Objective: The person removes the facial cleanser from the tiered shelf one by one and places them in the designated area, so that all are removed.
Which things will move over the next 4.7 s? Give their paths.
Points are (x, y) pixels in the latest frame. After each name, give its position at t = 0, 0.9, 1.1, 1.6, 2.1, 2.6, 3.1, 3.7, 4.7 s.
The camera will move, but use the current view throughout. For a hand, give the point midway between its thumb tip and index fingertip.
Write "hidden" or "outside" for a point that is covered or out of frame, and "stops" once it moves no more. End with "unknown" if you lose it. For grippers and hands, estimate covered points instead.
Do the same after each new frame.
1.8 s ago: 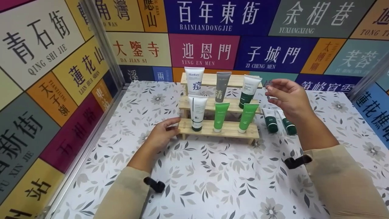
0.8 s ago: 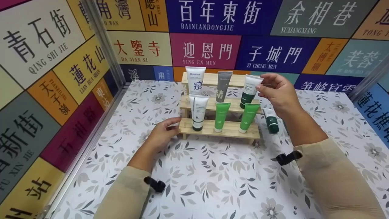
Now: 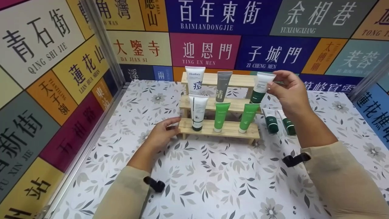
white and dark green cleanser tube: (260, 89) (298, 101) (306, 105) (317, 113) (317, 118) (311, 118) stops
right hand: (273, 76) (313, 88) (319, 92) (330, 99) (329, 102) (322, 102) (320, 106) (322, 107) (319, 98)

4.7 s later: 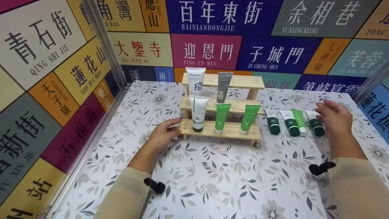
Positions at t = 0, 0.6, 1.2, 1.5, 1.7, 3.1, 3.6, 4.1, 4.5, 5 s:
gray cleanser tube: (223, 88) (223, 88) (223, 88) (223, 88) (223, 88) (223, 88) (224, 87) (231, 87) (249, 89) (272, 93)
right hand: (322, 99) (305, 90) (290, 82) (280, 80) (274, 77) (241, 71) (234, 72) (241, 74) (262, 75) (288, 78)

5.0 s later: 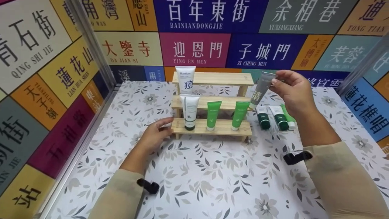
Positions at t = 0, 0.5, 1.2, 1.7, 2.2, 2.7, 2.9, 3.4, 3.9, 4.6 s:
gray cleanser tube: (261, 89) (277, 99) (279, 116) (273, 125) (266, 136) (265, 143) (266, 144) (265, 145) (270, 146) (270, 146)
right hand: (276, 74) (292, 84) (293, 98) (285, 105) (274, 116) (272, 122) (272, 123) (272, 123) (274, 123) (274, 116)

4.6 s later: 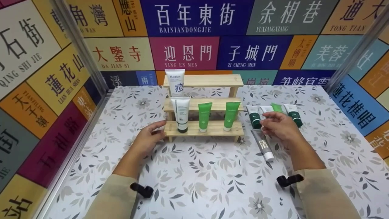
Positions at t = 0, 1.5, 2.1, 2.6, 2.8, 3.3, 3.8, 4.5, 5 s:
white and blue cleanser tube: (176, 85) (176, 85) (176, 85) (176, 85) (176, 85) (176, 85) (178, 85) (201, 82) (233, 81)
right hand: (265, 116) (237, 87) (219, 74) (200, 69) (194, 69) (186, 70) (188, 71) (212, 67) (246, 65)

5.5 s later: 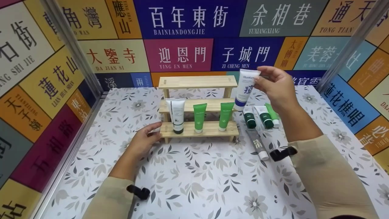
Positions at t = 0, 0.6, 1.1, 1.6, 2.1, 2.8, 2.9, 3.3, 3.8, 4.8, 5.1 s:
white and blue cleanser tube: (246, 88) (269, 106) (278, 115) (277, 129) (276, 138) (273, 143) stops
right hand: (259, 71) (281, 87) (290, 96) (286, 107) (281, 117) (276, 121) (276, 121) (278, 121) (281, 120) (278, 122) (278, 122)

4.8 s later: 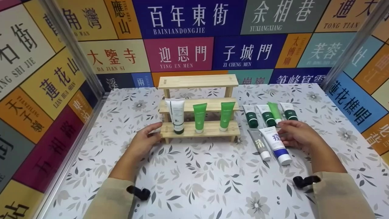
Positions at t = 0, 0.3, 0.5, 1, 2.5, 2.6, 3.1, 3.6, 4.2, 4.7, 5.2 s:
bright green cleanser tube: (226, 116) (226, 116) (226, 116) (226, 116) (226, 116) (226, 116) (226, 116) (237, 116) (258, 119) (276, 121) (290, 124)
right hand: (281, 122) (281, 121) (279, 118) (267, 112) (237, 102) (237, 102) (236, 103) (247, 102) (270, 103) (287, 103) (302, 105)

